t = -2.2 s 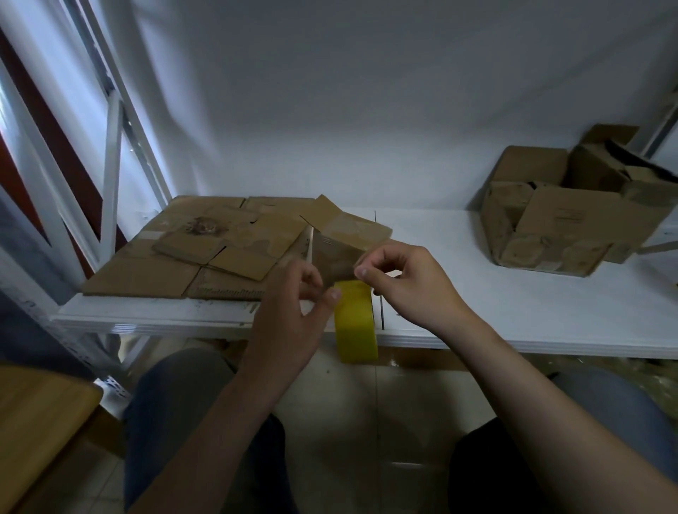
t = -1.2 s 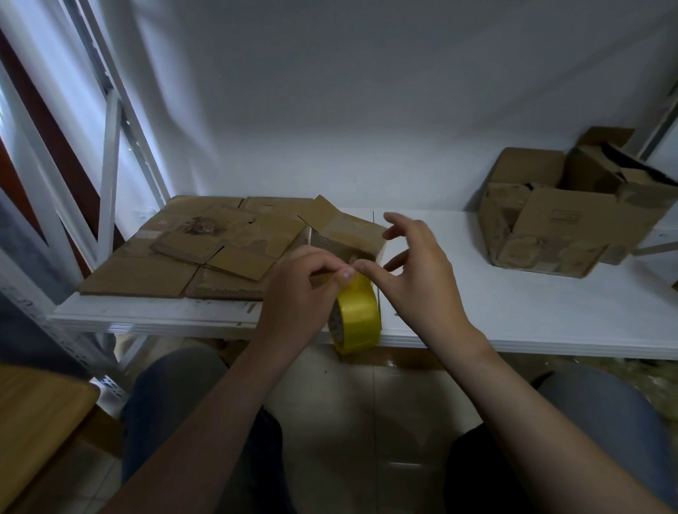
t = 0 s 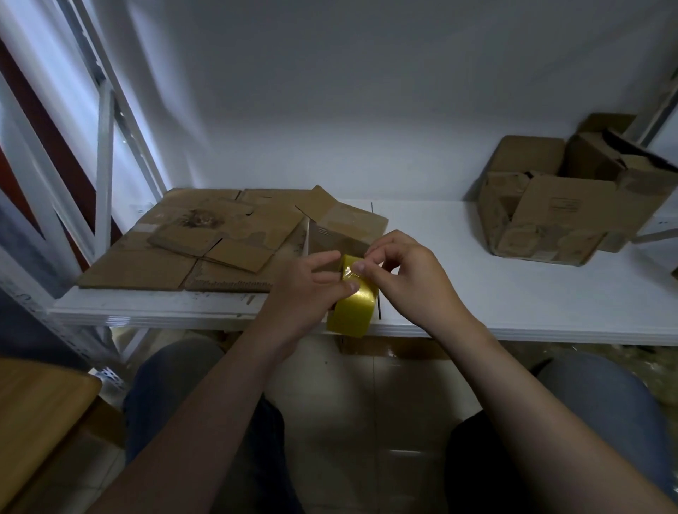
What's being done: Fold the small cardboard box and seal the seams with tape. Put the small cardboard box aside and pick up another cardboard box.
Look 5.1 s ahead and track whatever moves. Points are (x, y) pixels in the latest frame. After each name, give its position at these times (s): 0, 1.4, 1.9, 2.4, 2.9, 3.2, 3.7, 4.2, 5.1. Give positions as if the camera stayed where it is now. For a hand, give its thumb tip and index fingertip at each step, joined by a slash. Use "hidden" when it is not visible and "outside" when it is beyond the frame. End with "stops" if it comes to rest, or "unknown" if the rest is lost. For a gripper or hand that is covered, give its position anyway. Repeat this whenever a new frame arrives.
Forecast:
yellow tape roll: (353, 300) (277, 270) (277, 270) (277, 270) (277, 270) (277, 270) (277, 270) (281, 276) (333, 266)
small narrow cardboard box: (341, 229) (370, 199) (416, 199) (452, 219) (464, 199) (463, 193) stops
left hand: (358, 283)/(338, 249) (343, 209)/(338, 197) (395, 187)/(382, 176) (438, 224)/(459, 181) (461, 219)/(471, 178) (459, 209)/(466, 171) (354, 206)/(354, 176) (243, 238)/(244, 222) (248, 273)/(262, 252)
right hand: (355, 264)/(362, 273) (366, 217)/(409, 163) (425, 213)/(454, 178) (470, 238)/(477, 182) (474, 221)/(485, 177) (472, 214)/(481, 170) (403, 215)/(409, 178) (280, 255)/(281, 244) (335, 253)/(328, 237)

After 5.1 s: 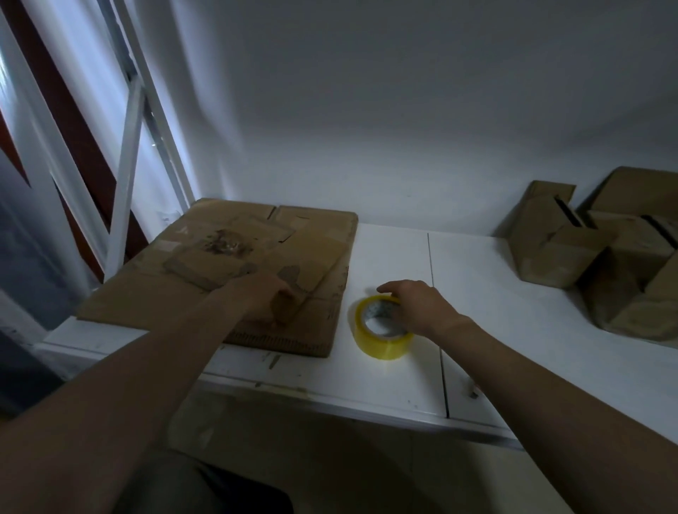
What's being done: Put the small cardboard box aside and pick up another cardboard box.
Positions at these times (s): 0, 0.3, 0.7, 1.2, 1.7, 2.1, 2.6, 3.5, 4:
cardboard box with serrated flaps: (254, 263) (253, 263) (254, 263) (277, 221) (320, 219) (342, 201) (372, 198) (406, 252) (399, 248)
left hand: (274, 322)/(294, 293) (288, 304)/(297, 289) (281, 313)/(292, 275) (276, 221)/(290, 210) (300, 112)/(321, 103) (335, 103)/(346, 128) (373, 114)/(377, 133) (353, 226)/(366, 219) (362, 233)/(381, 183)
right hand: (388, 310)/(379, 286) (376, 302)/(367, 282) (366, 287)/(358, 275) (345, 265)/(347, 253) (350, 241)/(386, 158) (466, 225)/(472, 233) (423, 276)/(442, 262) (523, 226)/(514, 236) (503, 230)/(496, 227)

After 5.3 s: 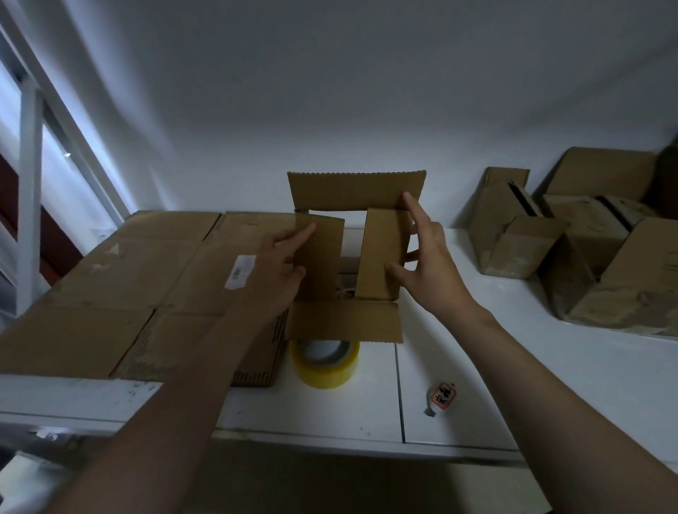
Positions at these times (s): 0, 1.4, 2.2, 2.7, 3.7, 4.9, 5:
cardboard box with serrated flaps: (350, 256) (350, 254) (349, 256) (344, 250) (415, 251) (407, 283) (405, 283)
left hand: (301, 266)/(311, 222) (291, 240)/(305, 243) (304, 257)/(295, 247) (287, 240)/(291, 224) (368, 228)/(362, 199) (312, 336)/(327, 314) (305, 314)/(319, 302)
right hand: (386, 263)/(409, 195) (409, 233)/(398, 245) (394, 260)/(407, 238) (404, 234)/(399, 221) (470, 227)/(460, 209) (445, 265)/(439, 249) (444, 268)/(437, 251)

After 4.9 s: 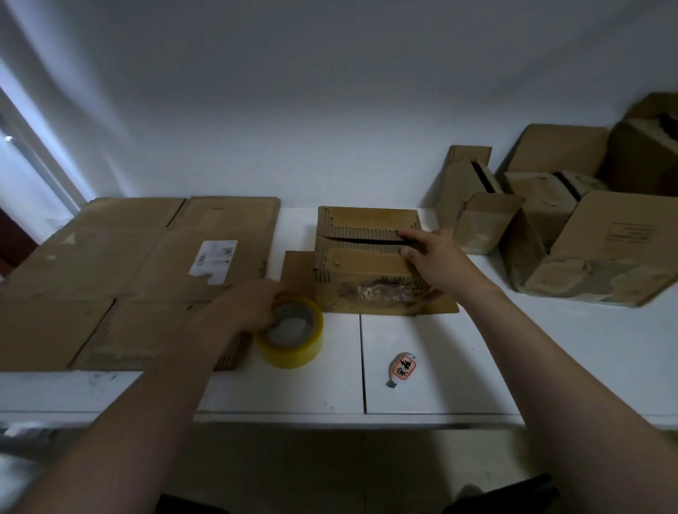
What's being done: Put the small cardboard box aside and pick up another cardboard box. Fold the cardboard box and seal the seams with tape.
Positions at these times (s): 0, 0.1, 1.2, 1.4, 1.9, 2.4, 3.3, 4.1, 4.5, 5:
yellow tape roll: (289, 331) (280, 328) (353, 236) (347, 229) (353, 219) (342, 222) (360, 229) (391, 228) (394, 232) (384, 236)
cardboard box with serrated flaps: (369, 262) (367, 262) (351, 288) stops
left hand: (276, 318)/(293, 296) (268, 297)/(283, 284) (327, 235)/(320, 223) (312, 228)/(322, 243) (328, 198)/(328, 206) (304, 209)/(312, 221) (314, 225)/(325, 243) (286, 223)/(295, 241) (263, 239)/(267, 248) (270, 256)/(274, 263)
right hand: (404, 243)/(400, 227) (404, 246)/(398, 229) (349, 248)/(371, 232) (355, 235)/(357, 205) (356, 224)/(352, 187) (357, 226)/(367, 189) (378, 238)/(379, 194) (413, 230)/(395, 182) (421, 232)/(389, 195) (416, 237)/(382, 201)

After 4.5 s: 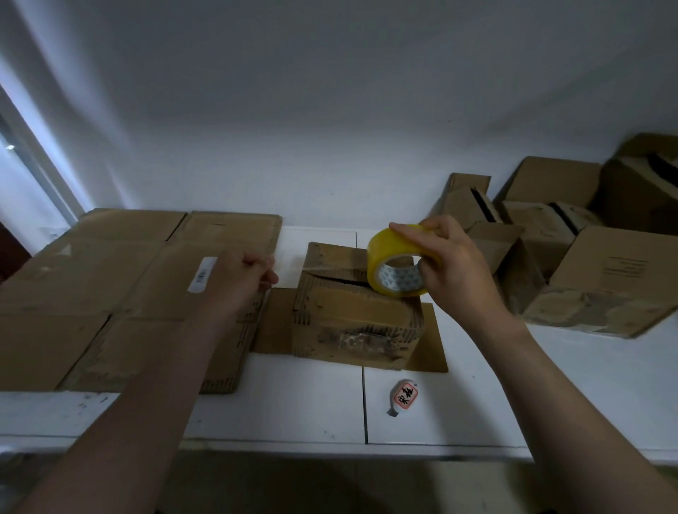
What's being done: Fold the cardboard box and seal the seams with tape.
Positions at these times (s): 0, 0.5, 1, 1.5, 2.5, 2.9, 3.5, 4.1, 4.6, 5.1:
yellow tape roll: (403, 261) (393, 264) (385, 265) (382, 265) (435, 269) (444, 272) (467, 289) (440, 307) (451, 311) (402, 308)
cardboard box with serrated flaps: (358, 308) (358, 308) (358, 308) (344, 309) (359, 308) (360, 310) (362, 308) (361, 309) (363, 298) (344, 273)
left hand: (268, 260)/(272, 269) (274, 276)/(277, 284) (288, 287)/(298, 298) (283, 262)/(281, 245) (348, 303)/(315, 260) (347, 300)/(316, 259) (348, 299)/(314, 257) (388, 310)/(353, 272) (439, 321)/(423, 278) (351, 275)/(371, 252)
right hand: (427, 259)/(397, 223) (422, 265)/(390, 228) (419, 264)/(382, 229) (414, 262)/(377, 227) (452, 258)/(412, 230) (461, 269)/(446, 232) (486, 284)/(443, 260) (463, 298)/(420, 276) (470, 306)/(434, 279) (403, 309)/(407, 263)

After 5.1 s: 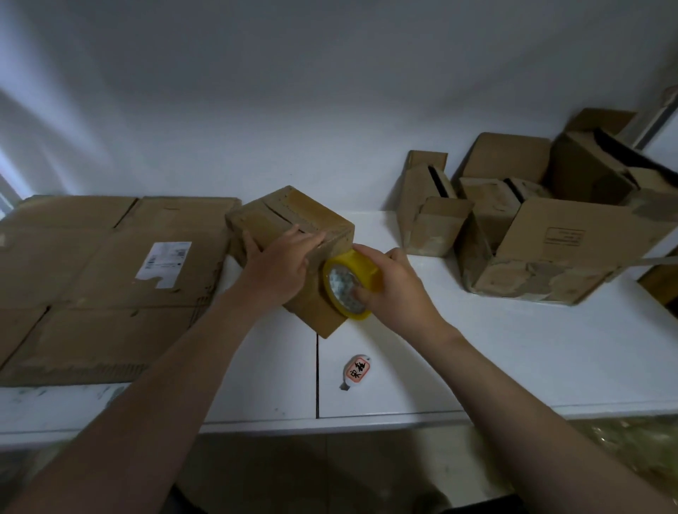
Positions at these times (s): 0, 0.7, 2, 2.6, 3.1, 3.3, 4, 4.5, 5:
yellow tape roll: (351, 284) (255, 354) (241, 504) (241, 504) outside outside outside outside outside
cardboard box with serrated flaps: (293, 252) (268, 266) (243, 378) (239, 382) (247, 377) (246, 375) (249, 364) stops
small pink and white box cutter: (357, 370) (357, 370) (357, 370) (357, 370) (357, 370) (357, 370) (357, 370) (363, 374) (251, 453)
left hand: (301, 254)/(323, 230) (222, 291)/(259, 272) (188, 406)/(212, 369) (195, 436)/(174, 426) (253, 464)/(240, 464) (252, 465)/(253, 467) (254, 457)/(248, 437) (261, 456)/(257, 443) (254, 460)/(254, 445)
right hand: (352, 285)/(356, 240) (231, 373)/(262, 320) (262, 399)/(281, 349) (227, 418)/(221, 372) (234, 414)/(229, 370) (233, 420)/(232, 374) (335, 356)/(327, 327) (361, 386)/(369, 374) (244, 473)/(265, 449)

